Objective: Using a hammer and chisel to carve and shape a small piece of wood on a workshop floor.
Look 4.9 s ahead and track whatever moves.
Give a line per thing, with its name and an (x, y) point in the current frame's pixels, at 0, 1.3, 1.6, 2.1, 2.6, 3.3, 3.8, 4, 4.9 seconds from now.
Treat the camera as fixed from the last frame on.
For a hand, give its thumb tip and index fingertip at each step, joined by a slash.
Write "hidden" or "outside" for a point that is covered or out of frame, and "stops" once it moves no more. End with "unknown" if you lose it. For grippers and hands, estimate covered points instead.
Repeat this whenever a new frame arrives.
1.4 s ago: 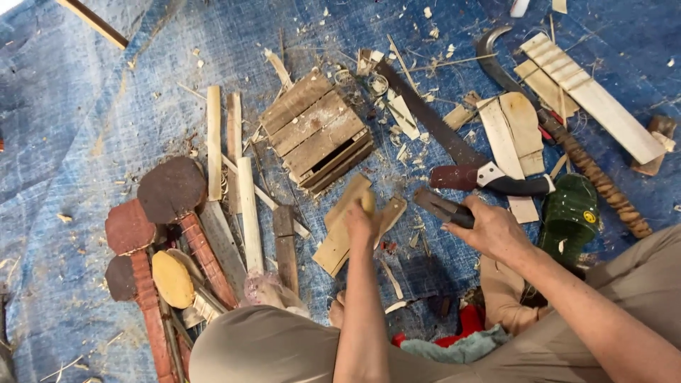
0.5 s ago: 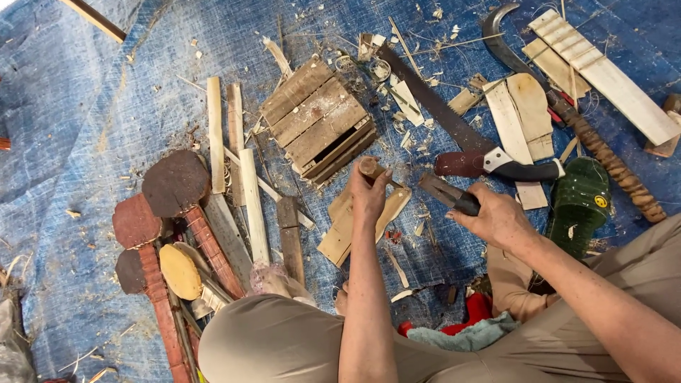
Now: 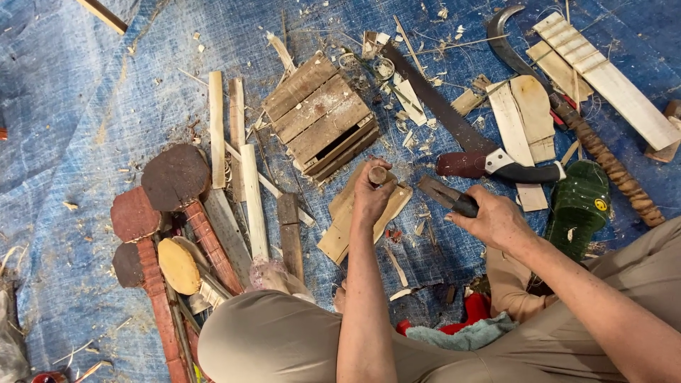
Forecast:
claw hammer with black handle: (455, 199) (435, 180) (515, 213) (501, 197) (458, 179) (465, 191) (461, 193) (453, 193) (513, 192)
wooden-handled chisel: (379, 177) (396, 182) (397, 178) (394, 180) (384, 182) (380, 177) (387, 181) (393, 182) (402, 180)
left hand: (396, 183)/(388, 167) (410, 182)/(406, 177) (405, 185)/(402, 180) (401, 185)/(398, 169) (392, 180)/(385, 168) (398, 181)/(391, 167) (401, 188)/(397, 174) (406, 185)/(401, 175) (410, 185)/(408, 172)
right hand: (450, 221)/(464, 203) (429, 205)/(438, 189) (452, 202)/(461, 204) (446, 214)/(447, 210) (441, 198)/(449, 184) (456, 205)/(464, 189) (452, 210)/(460, 197) (445, 214)/(457, 194) (475, 217)/(467, 206)

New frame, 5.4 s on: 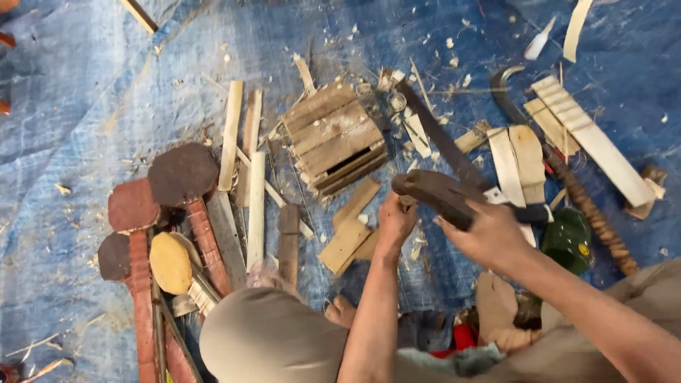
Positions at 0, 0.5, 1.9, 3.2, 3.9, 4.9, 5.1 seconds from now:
claw hammer with black handle: (445, 200) (439, 213) (486, 213) (554, 234) (562, 211) (520, 210) (507, 211)
wooden-handled chisel: (406, 202) (404, 207) (395, 198) (414, 198) (384, 192) (384, 194) (389, 198)
left hand: (412, 205)/(412, 200) (411, 205)/(414, 194) (411, 203)/(408, 189) (424, 202)/(422, 189) (394, 199)/(384, 188) (396, 199)/(388, 185) (403, 198)/(396, 186)
right hand: (447, 225)/(453, 203) (444, 231)/(455, 225) (461, 235)/(469, 215) (471, 231)/(471, 233) (480, 235)/(480, 234) (463, 237)/(475, 215) (453, 237)/(460, 224)

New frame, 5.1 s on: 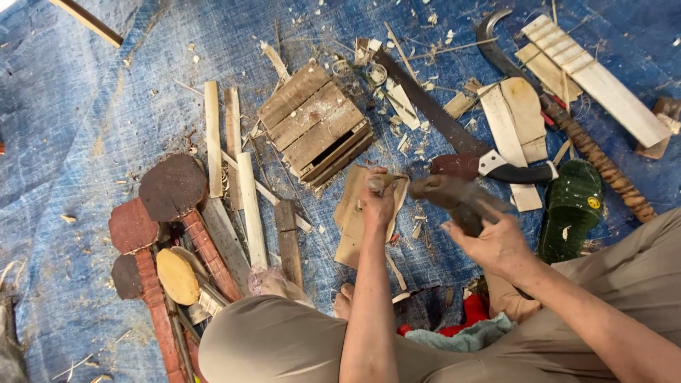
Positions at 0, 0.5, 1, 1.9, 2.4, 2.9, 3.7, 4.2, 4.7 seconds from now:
claw hammer with black handle: (463, 209) (401, 192) (456, 241) (490, 219) (453, 225) stops
wooden-handled chisel: (381, 183) (387, 185) (386, 179) (327, 187) (360, 196) (450, 175) (430, 182) (426, 173) (415, 173)
small notched wood strip: (396, 205) (396, 205) (396, 205) (396, 205) (396, 205) (395, 200) (381, 205) stops
left hand: (396, 180)/(386, 169) (395, 185)/(395, 167) (386, 175)/(390, 164) (325, 171)/(306, 177) (369, 184)/(355, 184) (405, 220)/(396, 205) (371, 228)/(374, 212) (372, 225)/(375, 212) (384, 228)/(378, 213)
right hand: (443, 220)/(451, 205) (430, 198)/(430, 182) (436, 221)/(432, 213) (468, 231)/(473, 212) (406, 216)/(404, 191) (441, 170)/(454, 168) (431, 188)/(442, 169) (432, 178)/(442, 156) (414, 175)/(424, 155)

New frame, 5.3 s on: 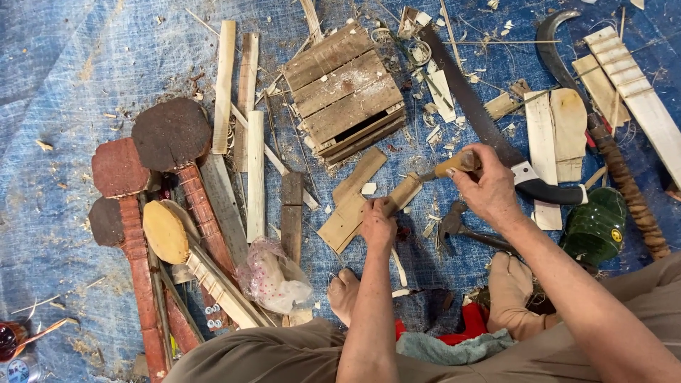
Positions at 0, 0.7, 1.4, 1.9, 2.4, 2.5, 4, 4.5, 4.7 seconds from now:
claw hammer with black handle: (490, 240) (490, 240) (490, 240) (503, 239) (497, 176) (516, 184) (453, 186) (517, 217) (517, 216)
wooden-handled chisel: (448, 167) (443, 169) (421, 167) (404, 167) (416, 178) (415, 175) (413, 174) (381, 166) (383, 167)
small notched wood strip: (400, 196) (399, 196) (369, 225) stops
left hand: (394, 219)/(386, 203) (394, 215)/(386, 202) (427, 175)/(425, 154) (423, 176)/(415, 162) (421, 181)/(420, 168) (422, 180)/(422, 168) (426, 179)/(420, 168) (396, 170)/(387, 156) (398, 171)/(388, 156)
right hand: (449, 169)/(464, 147) (439, 175)/(450, 153) (417, 179)/(419, 153) (471, 239)/(468, 219) (477, 196)/(491, 189) (485, 198)/(487, 186) (451, 201)/(464, 188) (488, 217)/(509, 193) (484, 220)/(502, 196)

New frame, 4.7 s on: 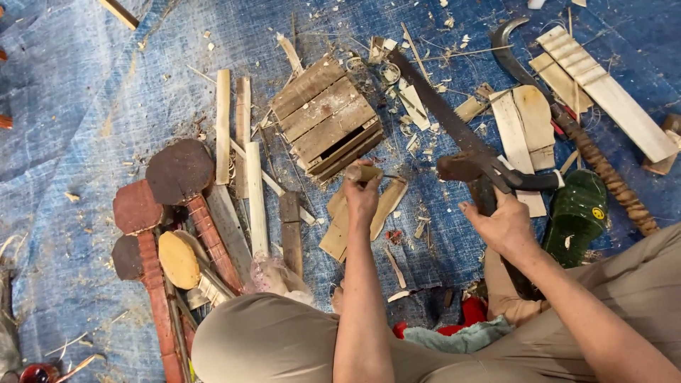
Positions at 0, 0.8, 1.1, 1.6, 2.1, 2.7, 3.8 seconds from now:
claw hammer with black handle: (483, 194) (459, 200) (529, 195) (423, 170) (418, 173) (465, 191) (438, 191)
wooden-handled chisel: (367, 173) (380, 176) (390, 174) (391, 171) (376, 172) (370, 171) (395, 179)
left hand: (381, 176)/(371, 163) (389, 180)/(384, 165) (402, 178)/(394, 167) (399, 176)/(393, 163) (388, 171)/(380, 157) (385, 172)/(376, 161) (404, 176)/(403, 164)
right hand: (465, 209)/(480, 186) (448, 216)/(454, 203) (446, 221)/(465, 200) (419, 198)/(425, 185) (428, 199)/(439, 181) (452, 207)/(469, 202) (430, 214)/(439, 191)

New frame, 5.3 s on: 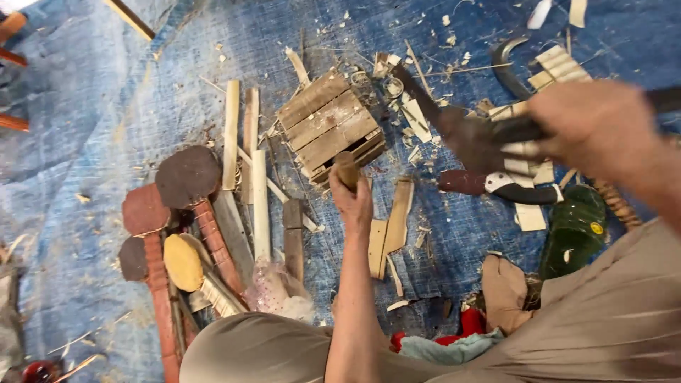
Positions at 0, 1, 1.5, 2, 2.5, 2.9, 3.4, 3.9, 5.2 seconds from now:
claw hammer with black handle: (516, 130) (528, 101) (504, 110) (493, 126) (499, 130) (503, 136) (476, 158) (406, 186) (445, 157)
wooden-handled chisel: (348, 173) (362, 225) (337, 176) (347, 195) (358, 196) (361, 198) (365, 194) (371, 190) (365, 188)
small notched wood strip: (399, 215) (373, 216) (377, 202) stops
left hand: (362, 177)/(345, 164) (356, 239)/(347, 220) (355, 181)/(338, 168) (366, 202)/(357, 183) (372, 204)/(367, 184) (374, 205)/(368, 186) (378, 202)/(373, 184) (385, 190)/(378, 175) (379, 195)/(374, 188)
right hand: (535, 137)/(541, 123) (531, 104)/(543, 93) (512, 116)/(520, 109) (505, 132)/(511, 123) (509, 136)/(519, 124) (513, 143)/(524, 135) (485, 174)/(481, 157) (423, 209)/(424, 181) (440, 189)/(431, 163)

